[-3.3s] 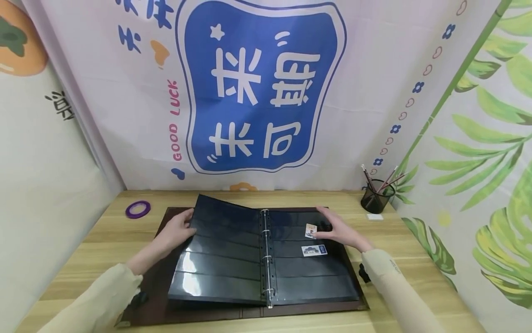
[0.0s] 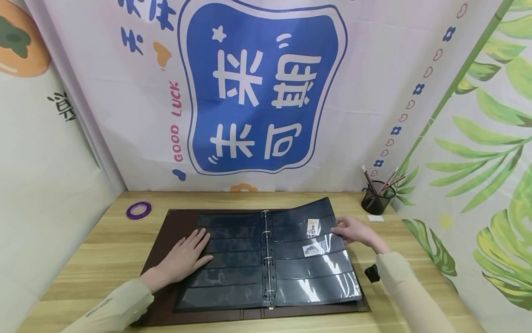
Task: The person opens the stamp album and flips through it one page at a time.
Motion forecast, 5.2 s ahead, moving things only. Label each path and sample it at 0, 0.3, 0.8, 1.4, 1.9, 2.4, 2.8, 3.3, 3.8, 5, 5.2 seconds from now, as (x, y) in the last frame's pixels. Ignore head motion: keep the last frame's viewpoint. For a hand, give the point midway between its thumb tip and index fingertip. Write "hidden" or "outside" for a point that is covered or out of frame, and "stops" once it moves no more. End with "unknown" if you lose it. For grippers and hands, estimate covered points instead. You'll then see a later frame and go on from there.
black album page with two white stamps: (310, 253) (311, 247) (307, 237) (301, 233) (300, 233) (298, 233) (293, 234) (287, 237) (279, 239) (223, 249) (221, 254)
right hand: (324, 229) (322, 217) (315, 202) (303, 192) (302, 192) (301, 201) (297, 210) (289, 211) (297, 217) (311, 231) (312, 231)

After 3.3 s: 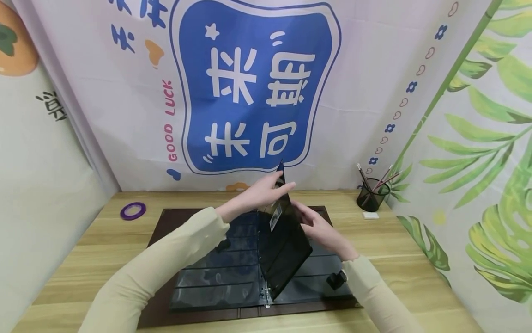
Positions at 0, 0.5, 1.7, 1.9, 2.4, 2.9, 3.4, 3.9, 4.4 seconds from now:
black album page with two white stamps: (283, 235) (274, 238) (219, 249) (217, 253) (221, 259) stops
left hand: (280, 177) (268, 172) (193, 206) (189, 216) (190, 230) (202, 238) unknown
right hand: (284, 209) (293, 215) (307, 229) stops

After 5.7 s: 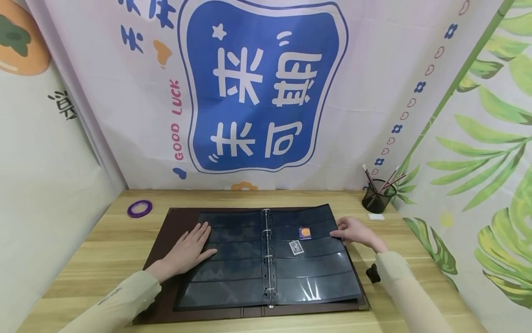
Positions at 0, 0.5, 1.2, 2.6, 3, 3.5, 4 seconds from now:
black album page with orange stamp: (311, 255) (311, 245) (305, 233) (281, 231) (269, 237) (235, 235) (225, 246)
left hand: (207, 239) (206, 239) (207, 239) (266, 183) (269, 177) (229, 180) (198, 202)
right hand: (326, 232) (324, 214) (315, 198) (281, 201) (269, 210) (285, 230) (291, 244)

